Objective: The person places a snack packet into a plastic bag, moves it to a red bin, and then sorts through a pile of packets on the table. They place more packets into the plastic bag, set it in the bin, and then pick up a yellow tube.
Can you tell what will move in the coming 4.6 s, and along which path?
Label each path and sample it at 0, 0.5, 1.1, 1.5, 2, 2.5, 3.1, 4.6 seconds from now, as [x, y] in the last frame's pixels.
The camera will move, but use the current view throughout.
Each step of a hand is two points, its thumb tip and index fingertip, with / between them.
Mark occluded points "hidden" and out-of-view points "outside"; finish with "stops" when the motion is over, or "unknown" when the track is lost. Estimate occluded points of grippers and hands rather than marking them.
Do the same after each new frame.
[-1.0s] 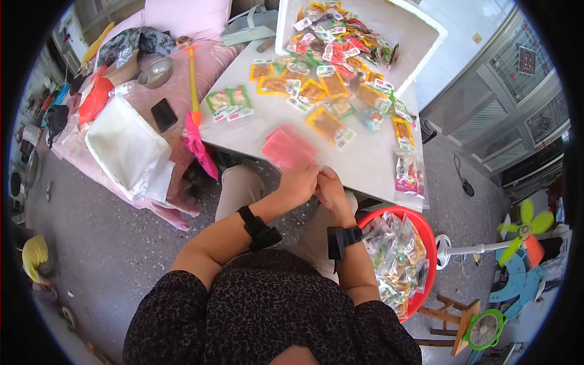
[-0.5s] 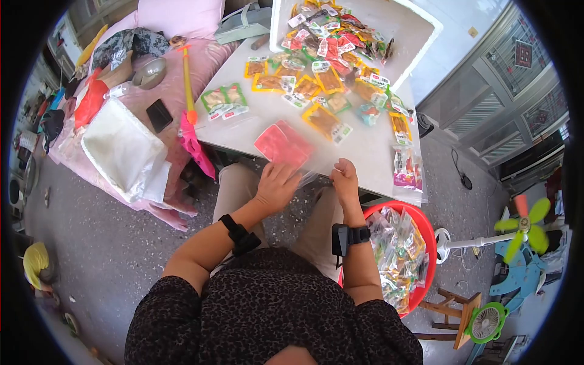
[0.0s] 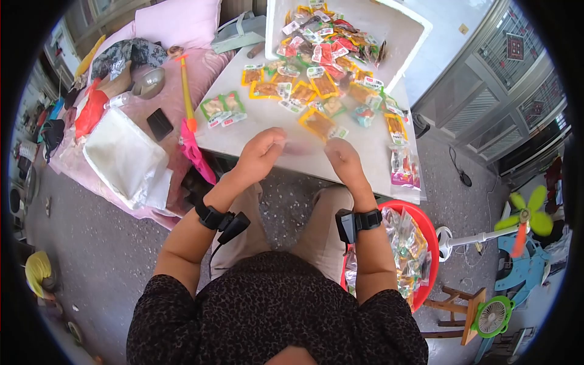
clear plastic bag with red snack packets: [297, 148] [308, 199] [352, 232] [403, 260] [412, 297] [424, 265] hidden hidden
left hand: [280, 145]/[283, 140] [275, 178]/[279, 176] [289, 200]/[294, 199] [265, 197]/[267, 198] [262, 195]/[265, 195] [262, 197]/[263, 197] [194, 157]/[193, 156] [175, 145]/[176, 142]
right hand: [329, 151]/[329, 146] [334, 201]/[334, 191] [358, 237]/[358, 234] [410, 269]/[410, 269] [423, 301]/[422, 302] [406, 271]/[406, 271] [335, 207]/[336, 200] [330, 209]/[332, 201]

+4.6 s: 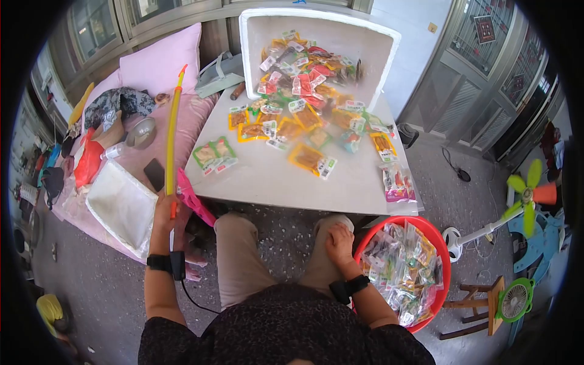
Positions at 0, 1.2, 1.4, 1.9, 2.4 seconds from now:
yellow tube with orange ends: [172, 139] [320, 148] [312, 166] [297, 172] [301, 127]
left hand: [174, 197]/[175, 193] [302, 191]/[304, 192] [289, 227]/[295, 226] [276, 255]/[282, 248] [298, 173]/[302, 175]
right hand: [330, 238]/[330, 231] [317, 148]/[323, 145] [305, 174]/[313, 165] [289, 187]/[296, 177] [298, 132]/[300, 123]

